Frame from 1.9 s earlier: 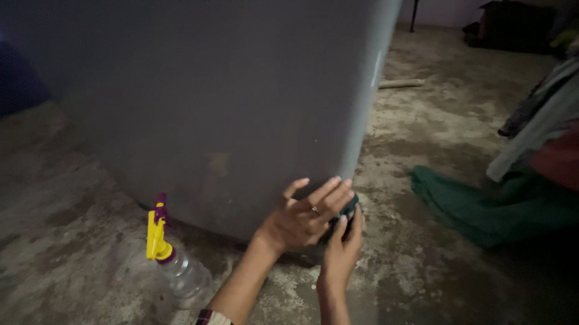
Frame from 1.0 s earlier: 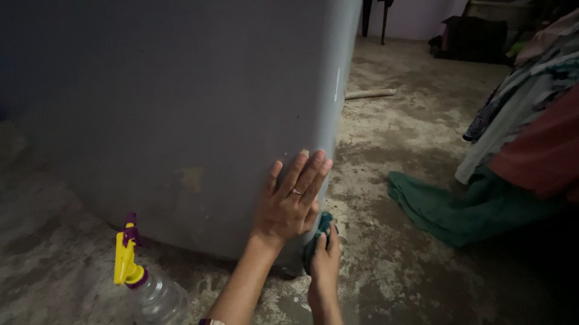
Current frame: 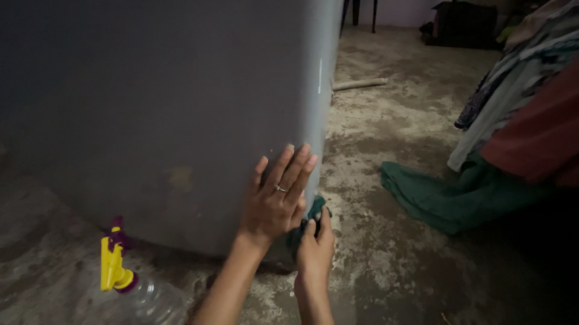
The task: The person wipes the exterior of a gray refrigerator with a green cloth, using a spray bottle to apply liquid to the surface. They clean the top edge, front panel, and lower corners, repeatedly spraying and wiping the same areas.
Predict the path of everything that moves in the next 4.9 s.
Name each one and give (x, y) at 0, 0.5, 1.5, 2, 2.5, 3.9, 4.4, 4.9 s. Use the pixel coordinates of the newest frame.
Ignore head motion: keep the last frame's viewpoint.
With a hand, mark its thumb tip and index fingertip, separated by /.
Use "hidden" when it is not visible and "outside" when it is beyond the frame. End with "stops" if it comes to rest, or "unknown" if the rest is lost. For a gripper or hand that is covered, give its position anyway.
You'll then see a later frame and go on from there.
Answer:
small dark green cleaning cloth: (312, 215) (311, 227) (315, 225) (320, 207) (319, 201) (316, 219) (318, 195) (323, 185)
right hand: (312, 224)/(321, 213) (311, 230)/(316, 217) (316, 230)/(320, 218) (320, 212)/(323, 197) (318, 212)/(327, 198) (318, 222)/(322, 208) (317, 207)/(326, 190) (324, 198)/(326, 178)

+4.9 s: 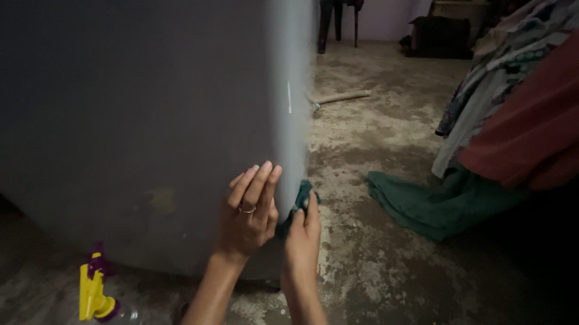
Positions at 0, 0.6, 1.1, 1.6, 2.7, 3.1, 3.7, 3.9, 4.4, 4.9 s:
small dark green cleaning cloth: (302, 199) (309, 205) (307, 213) (308, 198) (308, 174) (305, 209) (305, 206) (304, 186) (308, 188) (306, 163)
left hand: (268, 193)/(277, 168) (265, 189)/(279, 159) (252, 157)/(256, 119) (252, 155)/(251, 114) (247, 154)/(246, 113) (248, 153)/(245, 112) (247, 152)/(243, 109) (248, 152)/(242, 109) (250, 154)/(248, 110) (252, 152)/(248, 109)
right hand: (303, 211)/(306, 191) (302, 216)/(311, 196) (305, 223)/(313, 214) (305, 206)/(316, 193) (303, 187)/(314, 173) (302, 214)/(310, 202) (301, 213)/(314, 201) (300, 199)/(312, 185) (299, 200)/(315, 183) (295, 179)/(315, 154)

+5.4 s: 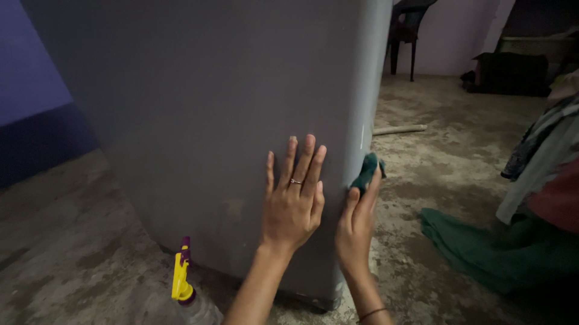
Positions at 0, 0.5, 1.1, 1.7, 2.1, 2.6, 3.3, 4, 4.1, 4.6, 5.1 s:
small dark green cleaning cloth: (367, 172) (369, 170) (368, 173) (365, 182) (364, 188) (369, 167) (366, 176) (368, 178) (368, 175) (367, 166) (373, 126)
left hand: (319, 184)/(320, 148) (320, 185)/(322, 148) (320, 185)/(321, 147) (319, 182)/(319, 146) (319, 184)/(320, 147) (320, 183)/(322, 147) (320, 183)/(323, 145) (316, 184)/(322, 147) (313, 185)/(323, 149) (309, 158)/(318, 116) (317, 160)/(320, 114)
right hand: (355, 189)/(377, 166) (356, 188)/(377, 171) (357, 191)/(377, 173) (352, 197)/(374, 181) (352, 202)/(373, 182) (354, 185)/(378, 164) (351, 192)/(375, 168) (355, 190)/(377, 166) (357, 188)/(376, 165) (356, 185)/(378, 158) (356, 146)/(384, 117)

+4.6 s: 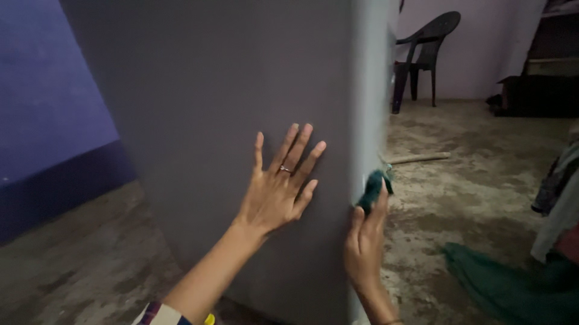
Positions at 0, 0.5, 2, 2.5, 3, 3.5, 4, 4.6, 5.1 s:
small dark green cleaning cloth: (374, 190) (376, 151) (376, 181) (384, 145) (375, 135) (381, 144) (375, 117) (378, 87) (379, 68)
left hand: (316, 181)/(322, 142) (324, 183)/(324, 141) (325, 178)/(325, 138) (322, 144)/(329, 115) (332, 140)/(344, 97) (327, 140)/(345, 103) (333, 95)/(346, 46) (338, 94)/(343, 37) (339, 96)/(342, 40)
right hand: (362, 208)/(385, 182) (360, 170)/(388, 143) (364, 195)/(388, 174) (371, 158)/(392, 134) (364, 151)/(385, 122) (376, 163)/(388, 132) (370, 135)/(384, 102) (371, 115)/(392, 79) (370, 97)/(391, 63)

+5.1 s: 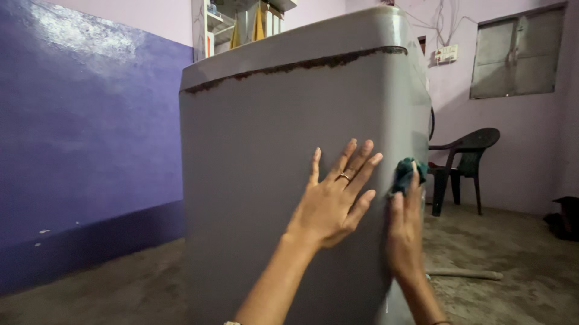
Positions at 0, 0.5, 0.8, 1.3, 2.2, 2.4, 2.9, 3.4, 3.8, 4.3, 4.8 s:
small dark green cleaning cloth: (408, 176) (417, 144) (409, 121) (423, 53) (406, 36) (414, 40) (407, 49) (409, 59) (415, 66) (405, 81) (409, 85)
left hand: (374, 193)/(378, 154) (360, 170)/(356, 131) (355, 149)/(356, 108) (359, 85)/(357, 40) (391, 28)/outside (389, 29)/(375, 2) (395, 26)/(380, 2) (396, 29)/(380, 3) (396, 28)/outside (399, 30)/outside (402, 31)/outside
right hand: (400, 198)/(419, 173) (412, 162)/(427, 138) (403, 136)/(419, 117) (419, 63)/(431, 43) (406, 56)/(411, 35) (412, 49)/(420, 34) (406, 68)/(414, 52) (408, 77)/(415, 60) (417, 75)/(422, 63) (403, 103)/(417, 80) (406, 102)/(418, 82)

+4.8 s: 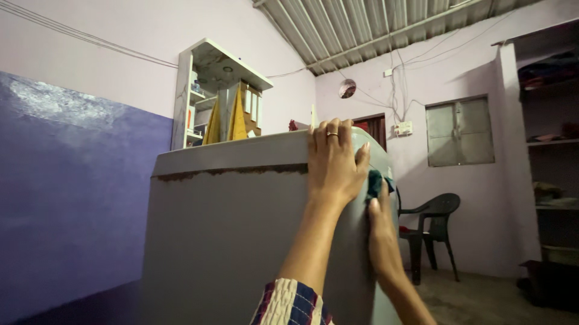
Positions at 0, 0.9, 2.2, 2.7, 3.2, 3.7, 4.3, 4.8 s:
small dark green cleaning cloth: (377, 185) (354, 171) (347, 202) (359, 204) (353, 202) (348, 234) (353, 233) (362, 215)
left hand: (367, 146)/(346, 120) (338, 126)/(332, 123) (335, 143)/(311, 112) (332, 156)/(310, 116) (330, 241)/(309, 200) (326, 240)/(307, 205) stops
right hand: (377, 201)/(384, 181) (349, 194)/(359, 165) (342, 222)/(350, 194) (352, 217)/(360, 195) (348, 221)/(354, 195) (340, 259)/(348, 227) (349, 254)/(356, 226) (357, 229)/(365, 207)

